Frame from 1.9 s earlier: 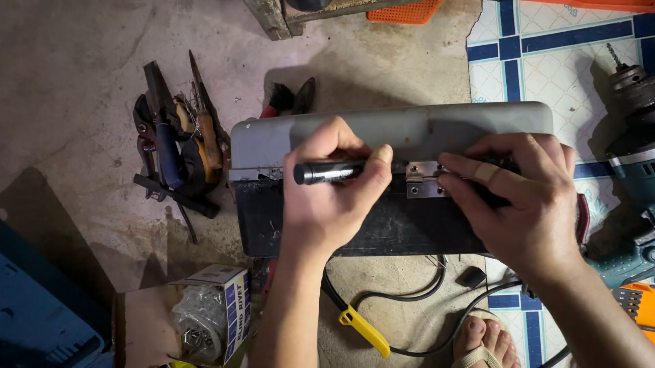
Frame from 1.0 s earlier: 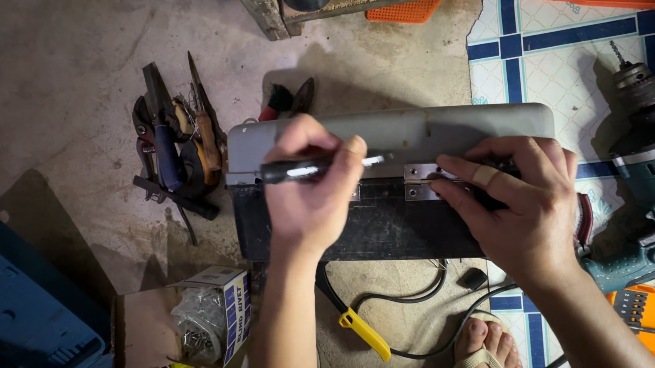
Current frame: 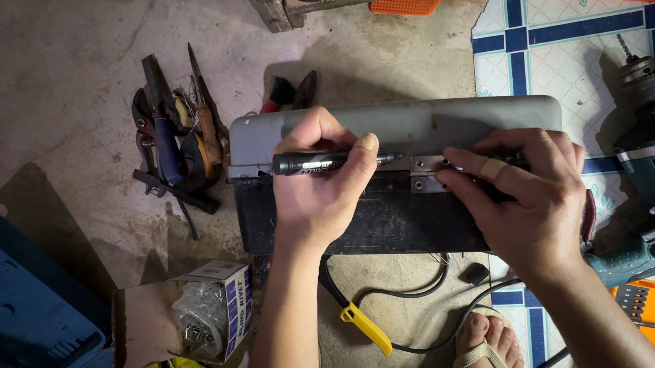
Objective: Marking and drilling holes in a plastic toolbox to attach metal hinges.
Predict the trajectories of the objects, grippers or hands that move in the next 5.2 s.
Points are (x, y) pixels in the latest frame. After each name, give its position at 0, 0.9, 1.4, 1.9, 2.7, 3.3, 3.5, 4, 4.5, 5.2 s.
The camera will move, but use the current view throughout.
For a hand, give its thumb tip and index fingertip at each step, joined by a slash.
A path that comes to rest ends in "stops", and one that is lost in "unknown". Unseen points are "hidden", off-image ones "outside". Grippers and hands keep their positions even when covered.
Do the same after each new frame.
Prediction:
black marker pen: (336, 160) (341, 162) (349, 165) (350, 164) (347, 158) (338, 161) (352, 166) (343, 164) (313, 150) (356, 162)
left hand: (376, 138)/(355, 156) (383, 141)/(362, 156) (390, 145)/(368, 158) (390, 147)/(366, 158) (390, 140)/(367, 153) (382, 141)/(361, 156) (391, 145)/(370, 160) (385, 143)/(364, 158) (328, 122)/(312, 138) (397, 133)/(377, 151)

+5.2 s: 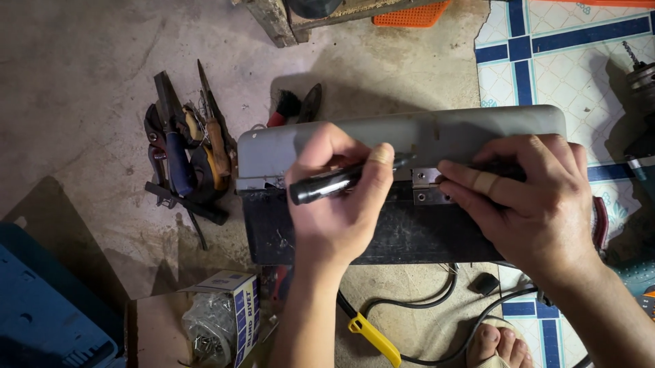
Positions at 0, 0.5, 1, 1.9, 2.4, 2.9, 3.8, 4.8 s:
black marker pen: (350, 178) (296, 176) (272, 179) (273, 181) (274, 182) (275, 182) (342, 182) (259, 166)
left hand: (390, 148)/(371, 167) (319, 145)/(309, 166) (288, 149)/(279, 163) (295, 152)/(281, 162) (297, 154)/(284, 164) (299, 153)/(284, 164) (378, 152)/(360, 170) (253, 142)/(266, 148)

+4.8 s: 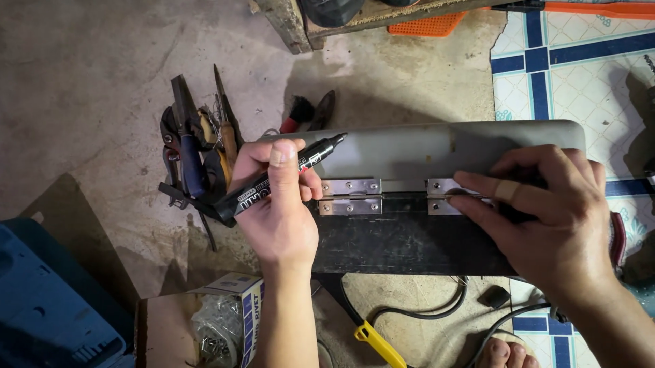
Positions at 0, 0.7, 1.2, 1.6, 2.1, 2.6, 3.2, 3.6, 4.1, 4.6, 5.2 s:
black marker pen: (283, 174) (288, 174) (391, 204) (402, 203) (416, 210) (432, 228) (345, 203) (398, 230) (415, 210) (427, 212) (424, 208)
left hand: (280, 149)/(289, 155) (297, 147)/(298, 157) (434, 182)/(415, 186) (439, 175)/(415, 186) (450, 185)/(426, 190) (455, 209)/(440, 192) (389, 178)/(376, 175) (431, 210)/(423, 184) (437, 206)/(435, 177) (444, 207)/(442, 180) (440, 207)/(440, 179)

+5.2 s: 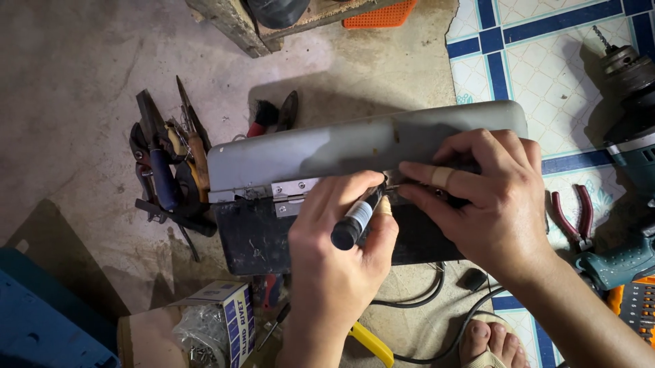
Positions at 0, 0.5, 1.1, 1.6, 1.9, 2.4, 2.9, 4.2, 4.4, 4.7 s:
black marker pen: (364, 210) (287, 212) (305, 204) (320, 191) (321, 190) (324, 194) (277, 185) (294, 177) stops
silver metal hinge: (409, 185) (411, 188) (415, 199) (415, 214) (415, 214) (415, 215) (416, 203) (415, 190) stops
left hand: (383, 206)/(375, 179) (327, 204)/(315, 182) (343, 203)/(331, 178) (359, 195)/(352, 179) (359, 194)/(352, 181) (360, 194)/(352, 179) (310, 186)/(312, 190) (325, 178)/(327, 161) stops
right hand: (408, 193)/(408, 164) (408, 195)/(408, 167) (426, 203)/(424, 177) (432, 220)/(432, 203) (428, 218)/(430, 201) (429, 217)/(430, 202) (436, 200)/(438, 179) (420, 200)/(417, 182) (420, 202)/(412, 181) (420, 196)/(413, 181)

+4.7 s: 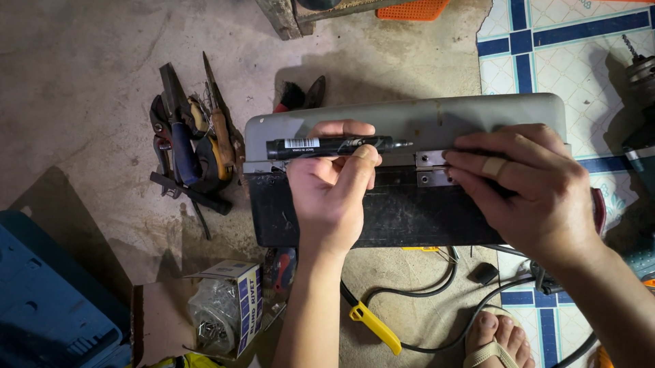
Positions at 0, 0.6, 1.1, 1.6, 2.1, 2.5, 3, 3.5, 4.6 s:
black marker pen: (338, 146) (338, 148) (338, 149) (337, 148) (343, 145) (368, 140) (389, 144) (319, 160) (327, 160)
silver metal hinge: (451, 168) (450, 168) (450, 171) (452, 170) (487, 192) (508, 211) (515, 197) (432, 169) (424, 168)
left hand: (369, 150)/(368, 131) (370, 152)/(367, 131) (370, 153)/(366, 133) (371, 155)/(367, 132) (379, 150)/(374, 131) (410, 150)/(402, 131) (431, 153)/(429, 139) (355, 158)/(344, 137) (363, 155)/(352, 134)
right hand: (455, 174)/(452, 157) (457, 172)/(459, 148) (457, 171)/(460, 151) (458, 170)/(461, 149) (499, 202)/(509, 187) (522, 213)/(529, 190) (541, 198)/(556, 168) (436, 164)/(449, 141) (425, 187)/(416, 168)

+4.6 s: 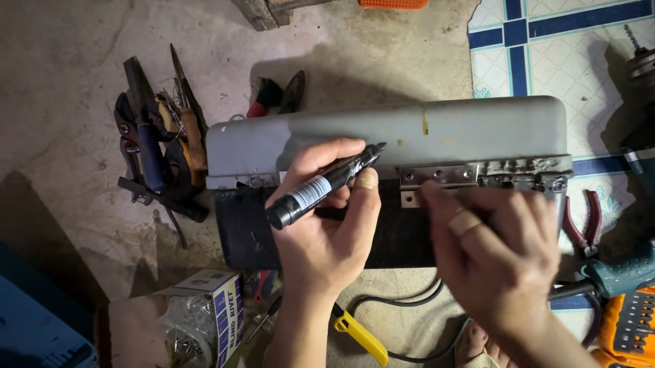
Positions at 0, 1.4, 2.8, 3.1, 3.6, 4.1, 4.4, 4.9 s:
black marker pen: (327, 183) (330, 174) (523, 92) (546, 87) (581, 75) (351, 82) (330, 108) (358, 109)
silver metal hinge: (438, 185) (436, 175) hidden hidden hidden (447, 158) (443, 166) (439, 159)
left hand: (370, 174)/(357, 152) (374, 169)/(362, 147) (536, 126)/(507, 117) (549, 122)/(532, 102) (566, 104)/(563, 78) (390, 89)/(391, 84) (371, 109)/(366, 97) (411, 117)/(399, 101)
right hand: (439, 206)/(430, 186) (430, 200)/(421, 172) (390, 234)/(426, 171) (389, 237)/(422, 171) (392, 232)/(425, 173) (384, 232)/(429, 158) (380, 234)/(425, 163) (380, 228)/(422, 161)

